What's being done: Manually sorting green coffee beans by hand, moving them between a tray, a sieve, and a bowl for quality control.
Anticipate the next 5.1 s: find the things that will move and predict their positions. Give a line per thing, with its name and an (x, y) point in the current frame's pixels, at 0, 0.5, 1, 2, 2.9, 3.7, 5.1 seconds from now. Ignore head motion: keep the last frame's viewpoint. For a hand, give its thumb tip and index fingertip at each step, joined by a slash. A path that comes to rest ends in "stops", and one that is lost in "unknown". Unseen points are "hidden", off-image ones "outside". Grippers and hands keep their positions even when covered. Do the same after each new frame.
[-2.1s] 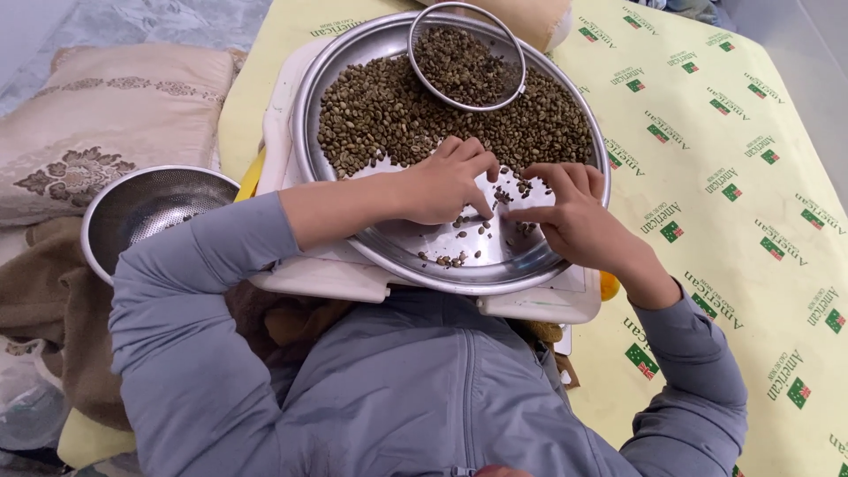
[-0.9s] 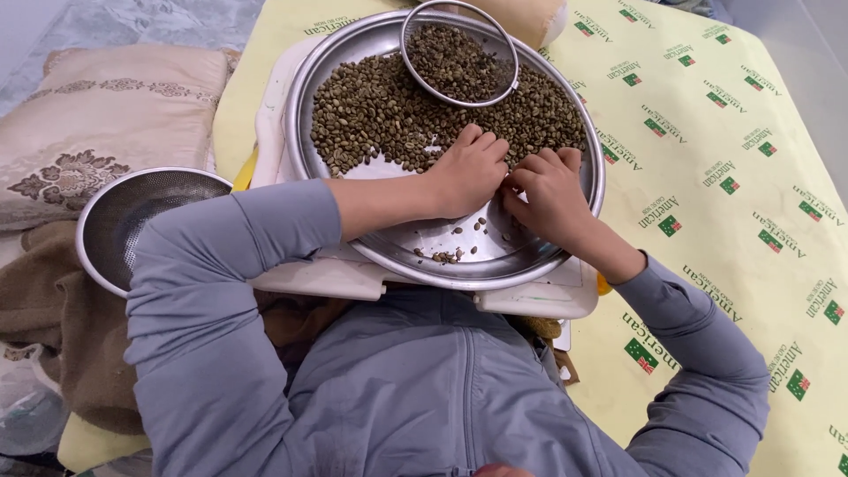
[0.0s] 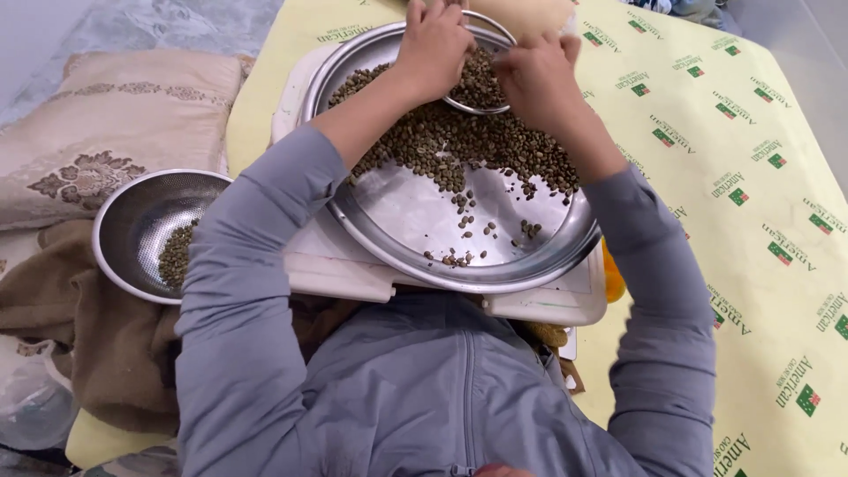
small bunch of green coffee beans: (482, 56) (507, 174) (511, 180) (533, 84) (532, 187) (539, 189) (542, 188)
left hand: (466, 51)/(467, 54) (487, 158)/(482, 159) (500, 182)/(494, 181) (504, 175)/(508, 161) (528, 172)/(515, 172) (516, 190)/(526, 194) (533, 188)/(523, 185)
right hand: (506, 70)/(495, 73) (536, 192)/(515, 188) (511, 191)/(520, 190) (531, 74)/(534, 76) (557, 194)/(534, 179) (551, 196)/(549, 186) (540, 201)/(544, 196)

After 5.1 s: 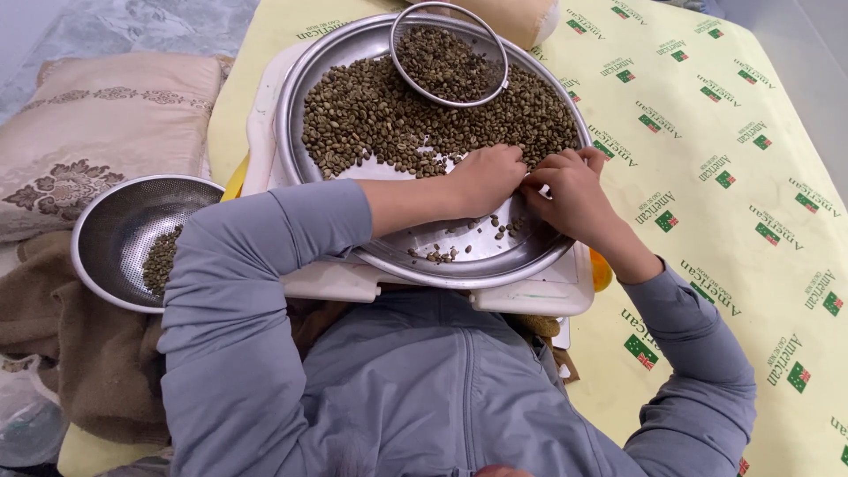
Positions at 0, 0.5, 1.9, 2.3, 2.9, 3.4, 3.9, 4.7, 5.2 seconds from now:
small bunch of green coffee beans: (525, 180) (508, 96) (497, 176) (498, 176) (481, 66) (480, 74) (443, 157) (450, 198) (452, 210)
left hand: (516, 180)/(506, 178) (486, 85)/(483, 95) (491, 193)/(484, 188) (490, 190)/(484, 186) (493, 167)/(489, 156) (494, 172)/(493, 164) (432, 147)/(431, 150) (434, 196)/(438, 195) (439, 213)/(438, 210)
right hand: (524, 194)/(527, 188) (511, 100)/(509, 110) (500, 181)/(503, 176) (502, 174)/(510, 173) (490, 56)/(490, 64) (482, 70)/(491, 75) (468, 171)/(460, 170) (468, 197)/(464, 193) (469, 211)/(465, 206)

